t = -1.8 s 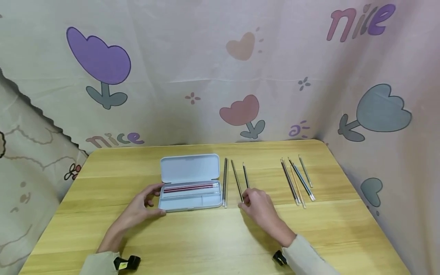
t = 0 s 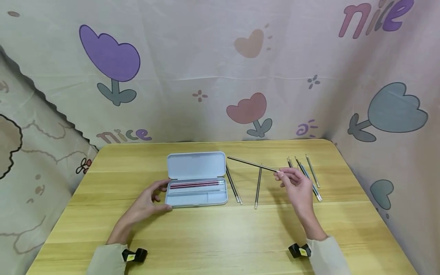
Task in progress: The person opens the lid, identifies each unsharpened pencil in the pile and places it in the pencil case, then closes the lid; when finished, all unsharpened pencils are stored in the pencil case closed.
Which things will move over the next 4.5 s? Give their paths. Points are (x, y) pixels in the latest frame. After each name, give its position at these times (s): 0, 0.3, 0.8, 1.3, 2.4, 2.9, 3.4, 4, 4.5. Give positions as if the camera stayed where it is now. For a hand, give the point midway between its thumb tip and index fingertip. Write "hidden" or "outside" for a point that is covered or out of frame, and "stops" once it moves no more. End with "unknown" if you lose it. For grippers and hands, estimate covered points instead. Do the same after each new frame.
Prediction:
dark unsharpened pencil: (253, 164) (247, 168) (230, 178) (215, 183) (197, 189) stops
right hand: (276, 173) (272, 174) (255, 179) (239, 182) (218, 188) (224, 186) (234, 188) (235, 201) (235, 203)

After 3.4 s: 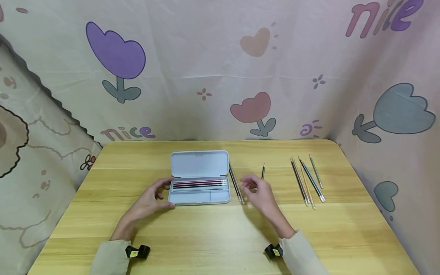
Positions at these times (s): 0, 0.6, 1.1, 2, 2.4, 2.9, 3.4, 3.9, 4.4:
yellow unsharpened pencil: (236, 182) (236, 182) (237, 182) (240, 180) (246, 175) (251, 164) (248, 161) (239, 169) (224, 181)
right hand: (237, 187) (237, 200) (238, 202) (248, 197) (256, 185) (267, 173) (270, 169) (263, 173) (247, 181)

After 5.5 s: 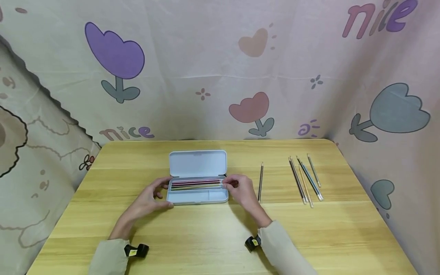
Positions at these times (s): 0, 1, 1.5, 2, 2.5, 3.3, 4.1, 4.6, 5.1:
dark blue unsharpened pencil: (233, 184) (233, 184) (233, 184) (233, 185) (233, 184) (241, 173) (252, 155) (232, 165) (213, 180)
right hand: (219, 185) (232, 182) (238, 193) (236, 199) (239, 198) (255, 181) (275, 165) (257, 173) (235, 180)

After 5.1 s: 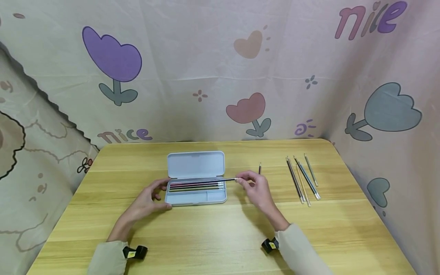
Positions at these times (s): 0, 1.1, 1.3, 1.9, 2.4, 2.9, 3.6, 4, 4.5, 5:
dark blue unsharpened pencil: (211, 181) (196, 186) (196, 186) (196, 187) (196, 187) (196, 187) (196, 187) (196, 187) (196, 187) hidden
right hand: (233, 180) (214, 184) (214, 185) (217, 184) (223, 168) (221, 153) (218, 154) (219, 161) (219, 173) (220, 185)

